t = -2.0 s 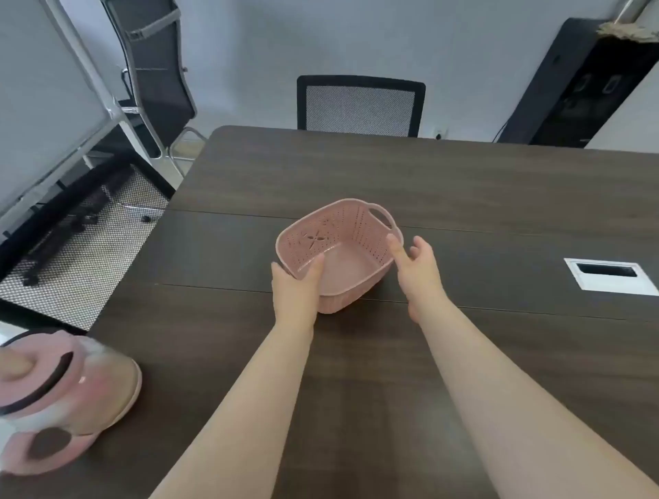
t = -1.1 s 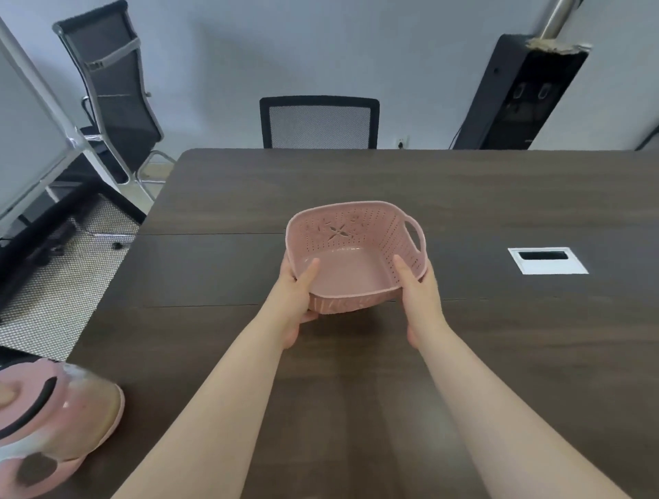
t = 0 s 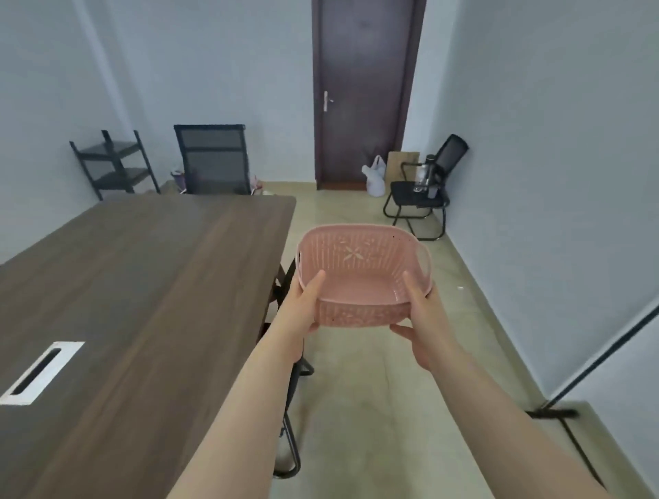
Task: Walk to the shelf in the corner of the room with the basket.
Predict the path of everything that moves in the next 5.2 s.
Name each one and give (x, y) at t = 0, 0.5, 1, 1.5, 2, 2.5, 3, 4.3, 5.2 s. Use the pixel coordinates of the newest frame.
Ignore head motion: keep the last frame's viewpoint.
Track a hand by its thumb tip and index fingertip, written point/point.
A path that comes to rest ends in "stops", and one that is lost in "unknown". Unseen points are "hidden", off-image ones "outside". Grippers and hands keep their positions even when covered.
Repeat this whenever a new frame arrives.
pink plastic basket: (364, 275) (414, 222) (404, 193) (380, 159) (380, 145) (377, 131) (353, 125) (303, 110) (254, 105)
left hand: (323, 271)/(315, 261) (381, 215)/(374, 221) (377, 186)/(372, 189) (358, 154)/(355, 155) (363, 139)/(360, 142) (363, 128)/(361, 131) (341, 122)/(339, 125) (295, 109)/(293, 112) (248, 103)/(246, 104)
right hand: (404, 272)/(405, 273) (447, 217)/(447, 220) (430, 187)/(430, 195) (400, 155)/(401, 161) (397, 139)/(398, 147) (391, 126)/(390, 132) (366, 120)/(366, 126) (310, 104)/(308, 109) (260, 100)/(258, 106)

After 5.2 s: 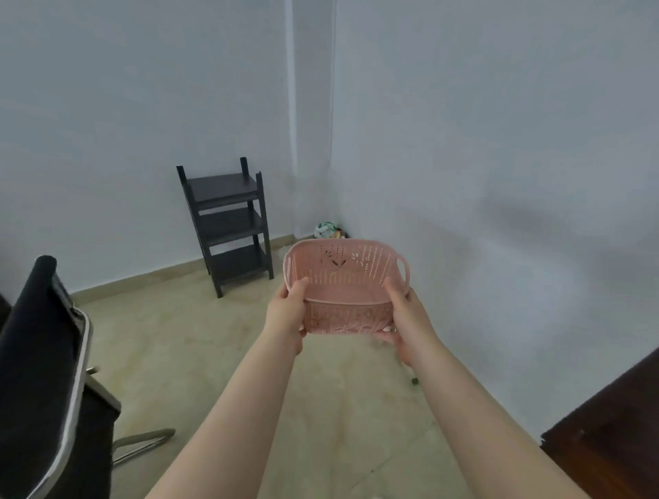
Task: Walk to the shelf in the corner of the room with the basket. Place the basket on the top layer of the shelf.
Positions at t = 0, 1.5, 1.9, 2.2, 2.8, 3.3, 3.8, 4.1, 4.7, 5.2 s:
pink plastic basket: (346, 286) (267, 166) (245, 156) (239, 145) (221, 142) (216, 158) (217, 165) stops
left hand: (305, 278)/(302, 276) (246, 162)/(244, 163) (226, 154)/(223, 156) (221, 143)/(219, 145) (210, 140)/(206, 145) (207, 160)/(202, 163) (209, 169)/(204, 170) (210, 171)/(204, 171) stops
right hand: (387, 276)/(387, 281) (286, 159)/(291, 168) (261, 150)/(266, 159) (253, 138)/(257, 146) (238, 133)/(237, 142) (229, 149)/(230, 157) (229, 160)/(230, 165) (230, 165)/(231, 168) (229, 164)/(230, 169) (230, 170)/(230, 170)

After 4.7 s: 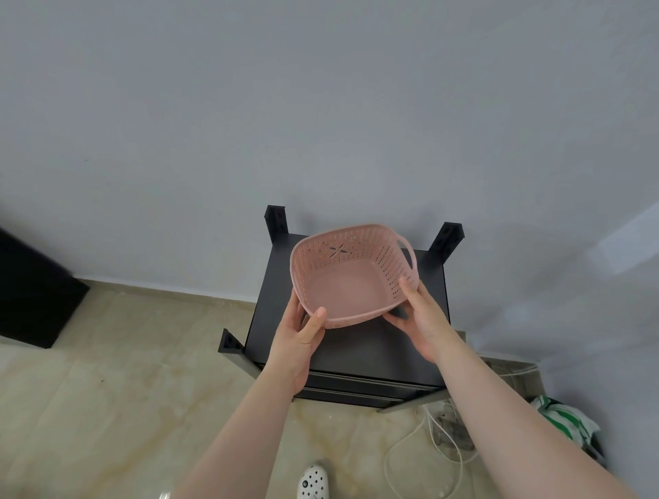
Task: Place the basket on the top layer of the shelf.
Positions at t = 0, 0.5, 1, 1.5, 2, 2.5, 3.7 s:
pink plastic basket: (353, 276) (353, 276) (355, 272) (358, 265) (360, 256) stops
left hand: (333, 311)/(312, 282) (331, 316)/(311, 288) (324, 302)/(312, 279) (310, 281)/(310, 265) (312, 266)/(315, 253) (313, 266)/(315, 252) (323, 266)/(318, 252)
right hand: (396, 279)/(393, 270) (392, 289)/(392, 273) (393, 292)/(394, 276) (391, 290)/(398, 273) (392, 281)/(399, 265) stops

